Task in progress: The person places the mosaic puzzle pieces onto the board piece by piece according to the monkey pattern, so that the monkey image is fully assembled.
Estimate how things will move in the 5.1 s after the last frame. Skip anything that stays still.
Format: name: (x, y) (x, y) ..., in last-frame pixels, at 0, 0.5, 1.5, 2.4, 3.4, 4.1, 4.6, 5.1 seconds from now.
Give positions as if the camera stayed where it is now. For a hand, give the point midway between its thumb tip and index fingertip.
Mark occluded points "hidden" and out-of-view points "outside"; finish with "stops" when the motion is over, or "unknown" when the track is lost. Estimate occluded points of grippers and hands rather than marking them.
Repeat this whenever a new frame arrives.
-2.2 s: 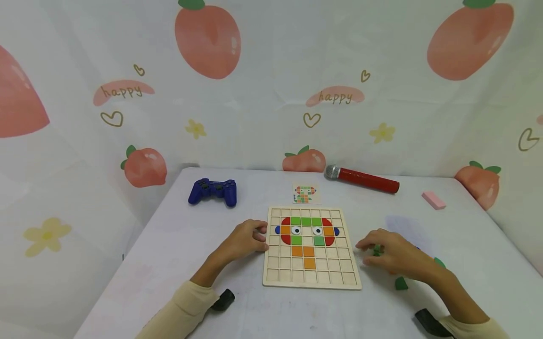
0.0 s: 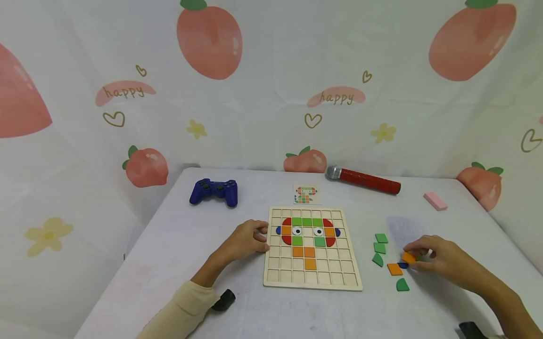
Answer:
orange square tile: (408, 258) (364, 256) (315, 272) (311, 277) stops
right hand: (406, 260) (361, 261) (310, 277) (309, 283) (354, 239) (379, 239) (382, 239) (378, 237)

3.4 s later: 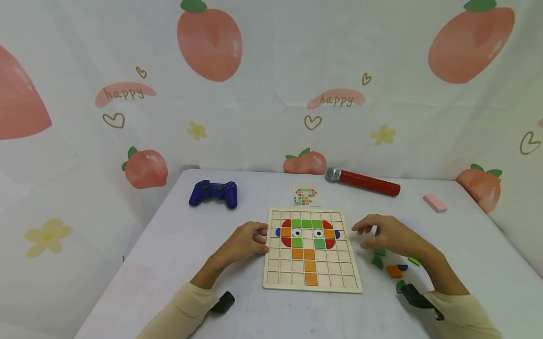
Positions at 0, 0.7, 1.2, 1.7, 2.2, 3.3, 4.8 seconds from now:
green square tile: hidden (381, 239) (383, 238) (380, 234) (357, 240) (301, 272) (298, 279)
right hand: (354, 241) (379, 241) (382, 241) (377, 238) (354, 242) (296, 277) (312, 271)

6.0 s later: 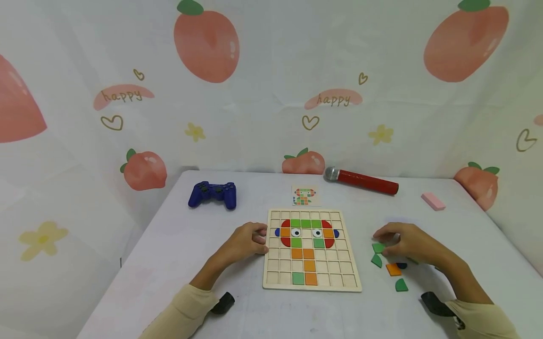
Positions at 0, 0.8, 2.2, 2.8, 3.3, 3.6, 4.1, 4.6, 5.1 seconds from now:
green square tile: (378, 248) (381, 246) (315, 257) (298, 263) stops
right hand: (377, 249) (379, 249) (311, 261) (293, 269) (293, 269) (296, 268) (324, 261) (366, 255) (413, 260)

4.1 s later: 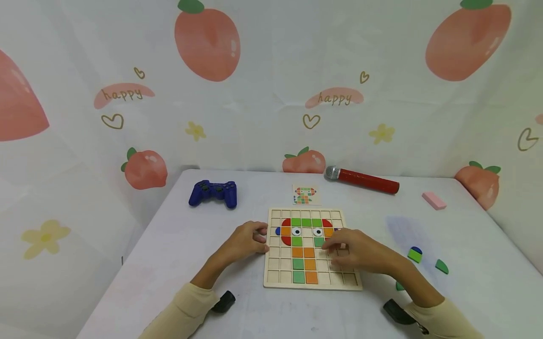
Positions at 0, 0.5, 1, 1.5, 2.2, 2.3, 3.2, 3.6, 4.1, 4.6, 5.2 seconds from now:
green quarter-circle tile: (441, 266) (441, 266) (441, 266) (442, 266) (440, 265) (440, 264) (387, 249) (354, 251) (328, 259) (321, 263) (320, 265)
right hand: (324, 260) (366, 254) (414, 259) (441, 268) (438, 267) (437, 268) (383, 254) (350, 255) (324, 263) (316, 268) (316, 270)

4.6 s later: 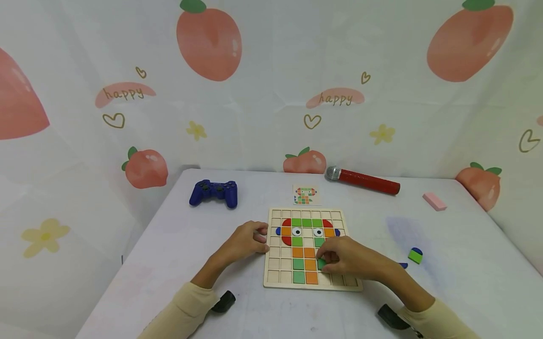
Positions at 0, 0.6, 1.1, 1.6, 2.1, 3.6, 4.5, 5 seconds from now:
lime green square tile: (416, 256) (416, 256) (416, 256) (415, 256) (415, 255) (392, 252) (320, 249) (296, 253)
right hand: (316, 268) (316, 270) (335, 262) (381, 255) (409, 257) (390, 255) (316, 253) (292, 257)

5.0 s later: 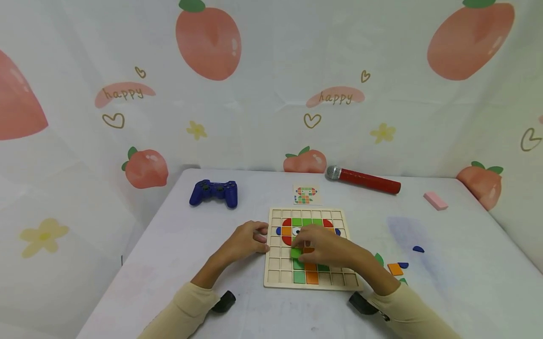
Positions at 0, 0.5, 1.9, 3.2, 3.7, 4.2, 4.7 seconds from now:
lime green square tile: (296, 253) (287, 262) stops
green quarter-circle tile: (378, 259) (378, 259) hidden (376, 255) (377, 254) (378, 254) (366, 251)
right hand: (292, 257) (282, 267) (338, 255) (373, 259) (376, 256) (376, 257) (364, 255)

